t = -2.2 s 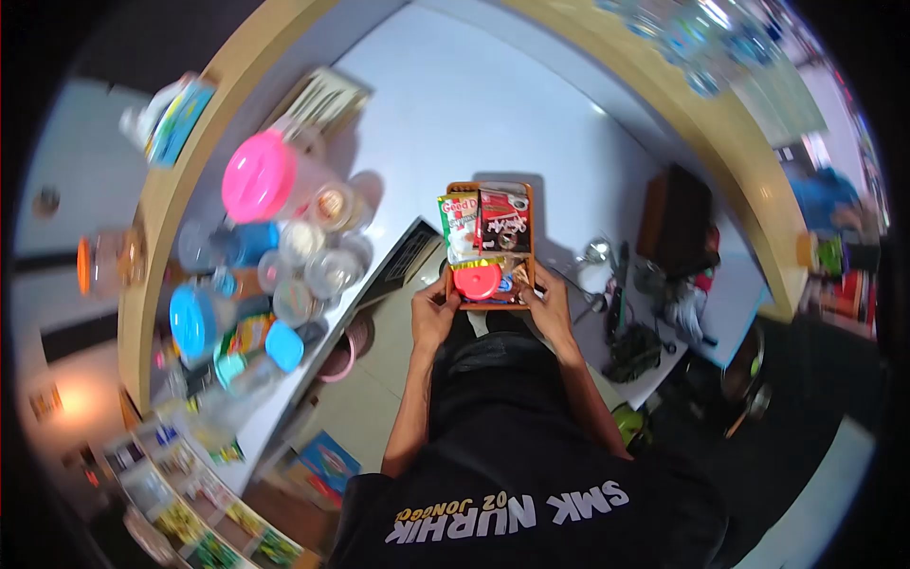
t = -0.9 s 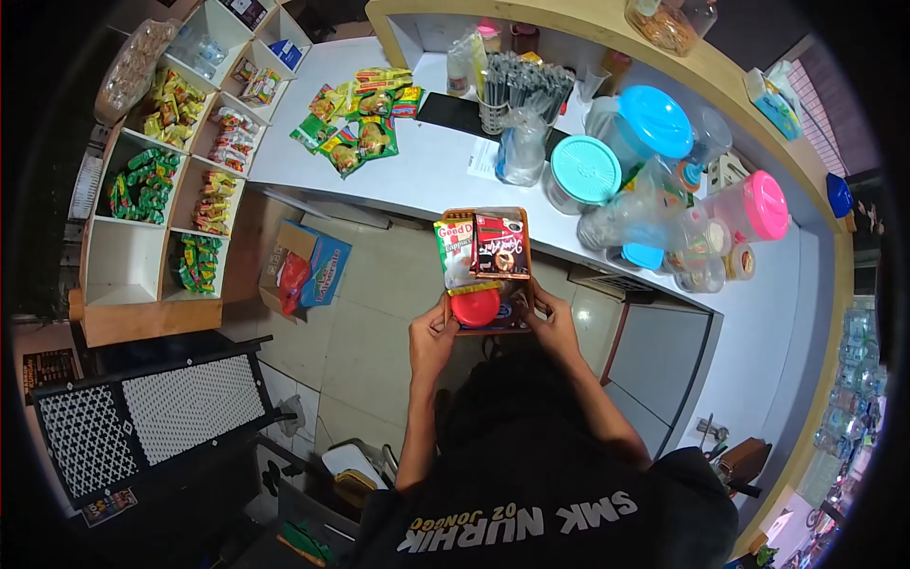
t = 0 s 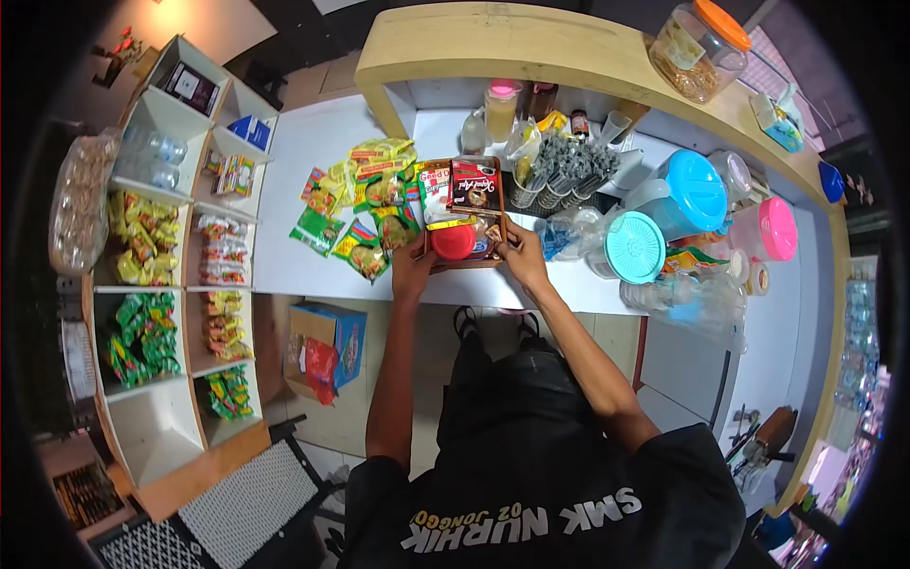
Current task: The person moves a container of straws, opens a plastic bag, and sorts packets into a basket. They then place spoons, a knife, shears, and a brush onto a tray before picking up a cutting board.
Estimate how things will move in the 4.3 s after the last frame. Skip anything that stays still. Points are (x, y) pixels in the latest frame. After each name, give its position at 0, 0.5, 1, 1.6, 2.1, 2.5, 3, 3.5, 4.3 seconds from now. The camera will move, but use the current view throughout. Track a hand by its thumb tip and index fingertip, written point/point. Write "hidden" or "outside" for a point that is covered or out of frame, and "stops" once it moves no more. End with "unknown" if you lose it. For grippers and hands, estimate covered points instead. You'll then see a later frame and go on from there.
orange basket of drink sachets: (462, 213) (447, 201) (446, 210) (446, 210) (446, 210) (446, 210) hidden hidden hidden
glass mug holding a black-handled knife: (756, 451) (756, 451) (756, 451) (756, 451) (756, 451) (756, 451) (756, 451) (757, 454) (778, 428)
left hand: (435, 249)/(434, 228) (418, 232)/(415, 215) (403, 267)/(410, 262) (487, 346)/(484, 348) (557, 367)/(551, 363) (624, 375)/(617, 372) (761, 419)/(756, 420) (764, 443)/(769, 441) (781, 420)/(781, 417)
right hand: (497, 246)/(498, 212) (474, 236)/(484, 210) (503, 289)/(505, 278) (552, 458)/(550, 460) (572, 464)/(567, 464) (599, 467)/(593, 466) (739, 458)/(739, 465) (758, 446)/(756, 461) (771, 424)/(779, 430)

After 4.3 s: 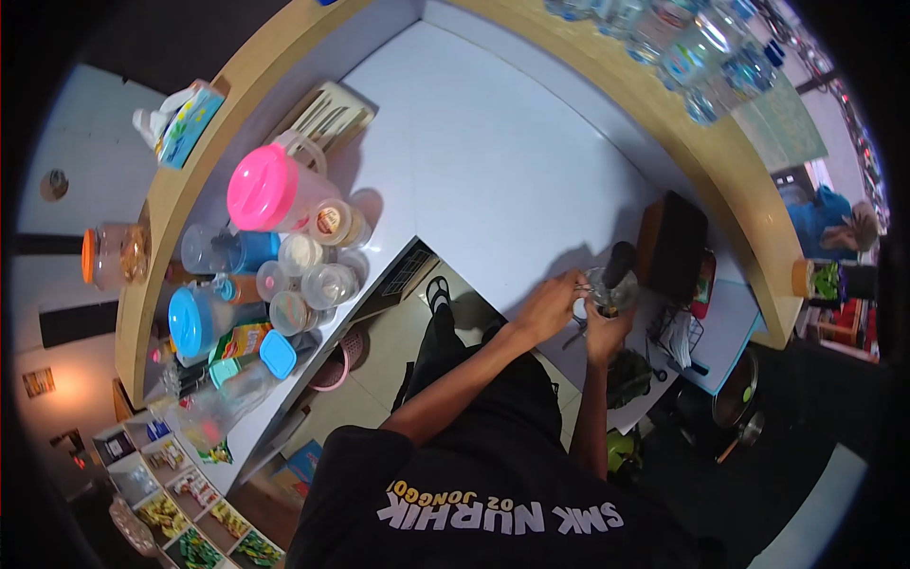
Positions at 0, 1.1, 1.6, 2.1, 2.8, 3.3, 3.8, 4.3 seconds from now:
glass mug holding a black-handled knife: (610, 289) (377, 215) (365, 210) stops
cream plastic rack: (327, 121) (327, 121) (327, 121) (327, 121) (307, 128) (351, 106) (419, 115) (516, 171)
left hand: (582, 291)/(581, 283) (377, 245)/(373, 245) (364, 237)/(364, 238) (374, 282)/(382, 278) (359, 292)/(369, 279) (384, 285)/(395, 273) (418, 226)/(430, 227) (458, 251)/(469, 227)
right hand: (590, 295)/(624, 281) (384, 235)/(382, 198) (379, 231)/(374, 192) (402, 188)/(402, 174) (365, 113)/(354, 95) (412, 98)/(413, 85) (481, 140)/(478, 162) (618, 267)/(591, 269)

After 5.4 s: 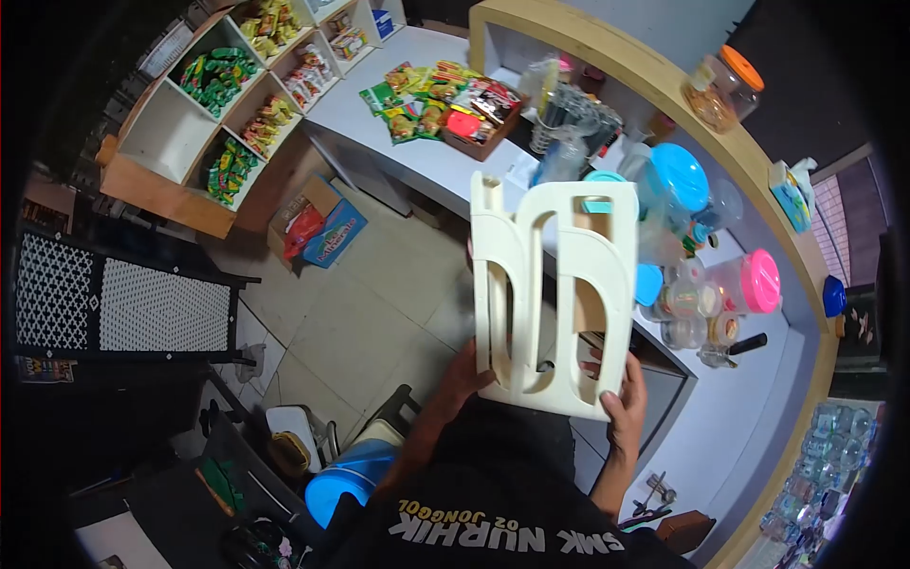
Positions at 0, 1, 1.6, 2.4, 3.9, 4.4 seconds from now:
cream plastic rack: (552, 294) (378, 106) (350, 99) (364, 88) hidden hidden
left hand: (500, 372)/(499, 333) (387, 176)/(396, 180) (374, 143)/(372, 142) (351, 241)/(352, 249) (496, 314)/(494, 312) (603, 373)/(591, 372)
right hand: (603, 393)/(616, 346) (419, 151)/(431, 117) (374, 116)/(386, 87) (419, 155)/(437, 140) (477, 437)/(473, 437) (542, 487)/(536, 484)

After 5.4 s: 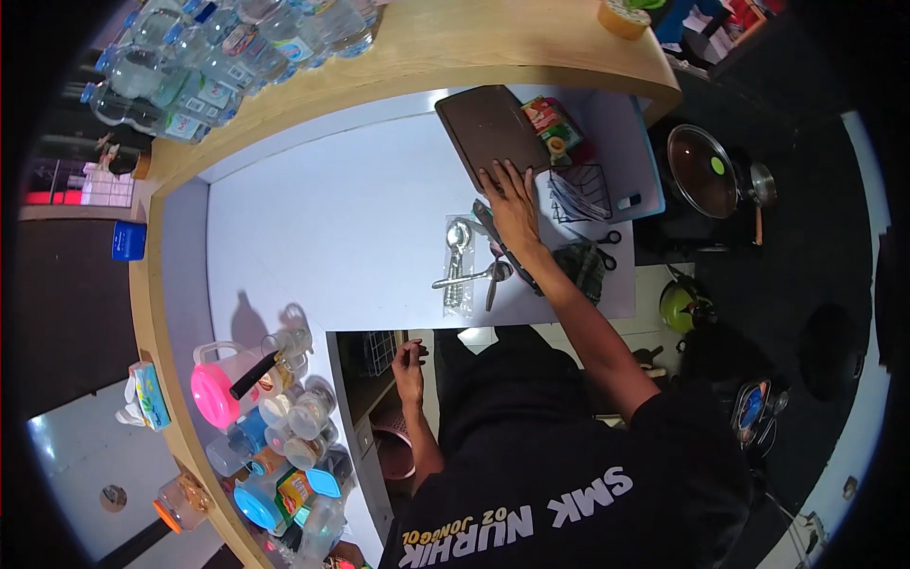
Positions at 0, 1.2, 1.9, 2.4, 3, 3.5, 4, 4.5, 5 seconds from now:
brown woven plastic box: (491, 145) (384, 253) stops
dark brown rectangular lid: (492, 138) (389, 249) (385, 245) (424, 223) (474, 243) (474, 250) (476, 253) (470, 254) (394, 241)
red and black kitchen tool: hidden hidden hidden (370, 265) (397, 264) (381, 269) (395, 268) (399, 267) (350, 273)
left hand: (415, 344)/(421, 342) (343, 238)/(347, 227) (346, 256)/(343, 257) (334, 265)/(340, 257) (380, 237)/(371, 230) (363, 241)/(365, 232) (388, 249)/(388, 252) (389, 246)/(388, 247) (360, 264)/(380, 255)
right hand: (497, 198)/(484, 171) (360, 284)/(349, 248) (358, 305)/(356, 263) (419, 263)/(428, 235) (481, 279)/(489, 255) (484, 284)/(494, 260) (488, 286)/(496, 262) (482, 285)/(491, 262) (382, 294)/(372, 261)

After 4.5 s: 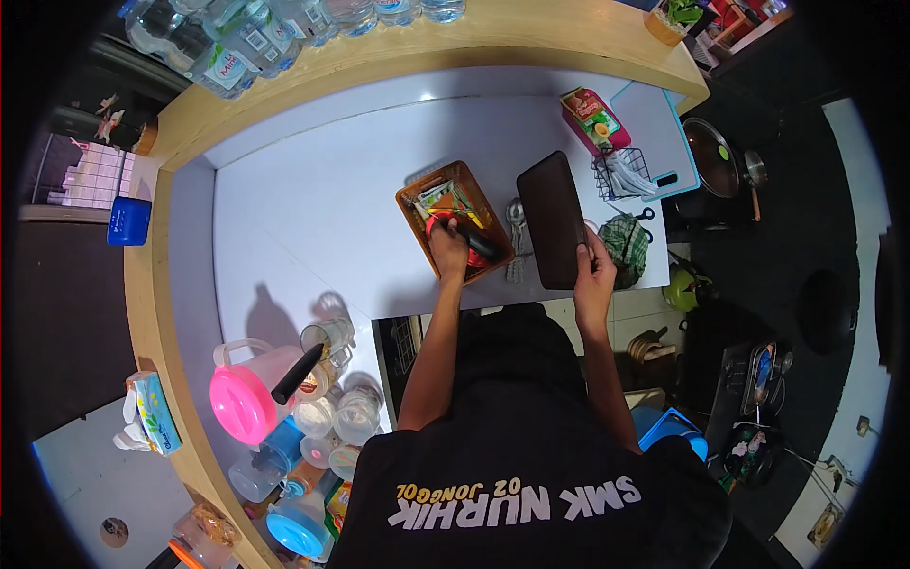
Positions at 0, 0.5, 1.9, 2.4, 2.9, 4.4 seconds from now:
dark brown rectangular lid: (553, 220) (481, 207) (448, 224) (454, 208) stops
red and black kitchen tool: (468, 240) (444, 235) hidden hidden hidden hidden
left hand: (453, 220)/(448, 223) (452, 226)/(465, 220) (417, 206)/(413, 210) (421, 182)/(424, 196) (424, 181)/(420, 191) (441, 297)/(449, 295)
right hand: (583, 244)/(585, 224) (478, 258)/(475, 221) (448, 229)/(449, 190) (449, 208)/(463, 172) (481, 206)/(492, 183) (530, 242)/(529, 248)

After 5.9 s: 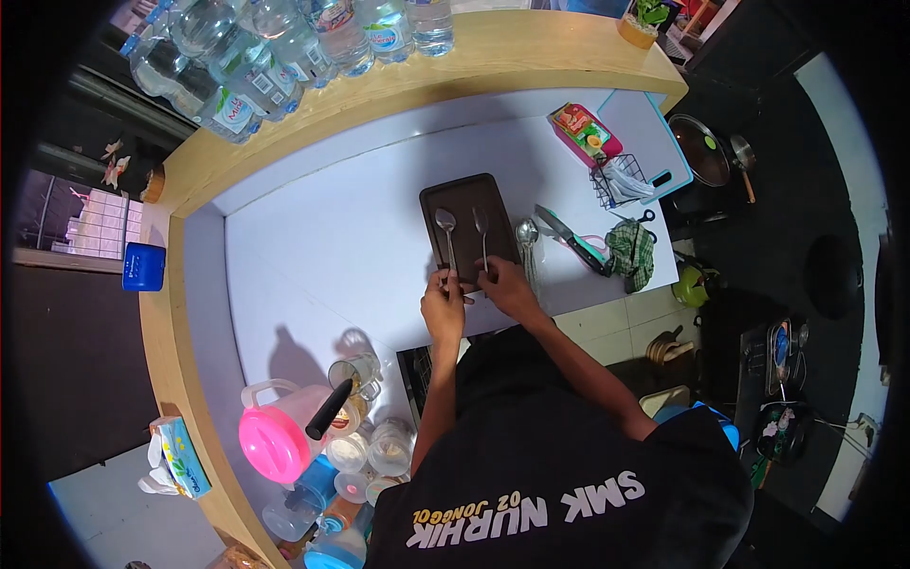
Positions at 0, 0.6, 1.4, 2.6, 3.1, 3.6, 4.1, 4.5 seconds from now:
metal fork: (482, 239) (454, 240) (445, 237) hidden hidden hidden hidden hidden
plastic-wrapped spoons: (529, 250) (529, 250) (529, 250) (525, 255) (522, 251) (461, 226) (436, 228) (440, 226)
left hand: (453, 270)/(461, 277) (451, 261)/(433, 247) (436, 272)/(440, 264) (441, 270)/(440, 267) (440, 271)/(440, 270) (440, 272)/(442, 270) (439, 276)/(436, 266) (441, 276)/(442, 243)
right hand: (480, 274)/(481, 267) (457, 267)/(463, 233) (442, 271)/(450, 235) (526, 275)/(545, 262) (526, 263)/(534, 266) (472, 251)/(488, 216) (434, 267)/(459, 229) (449, 280)/(454, 245)

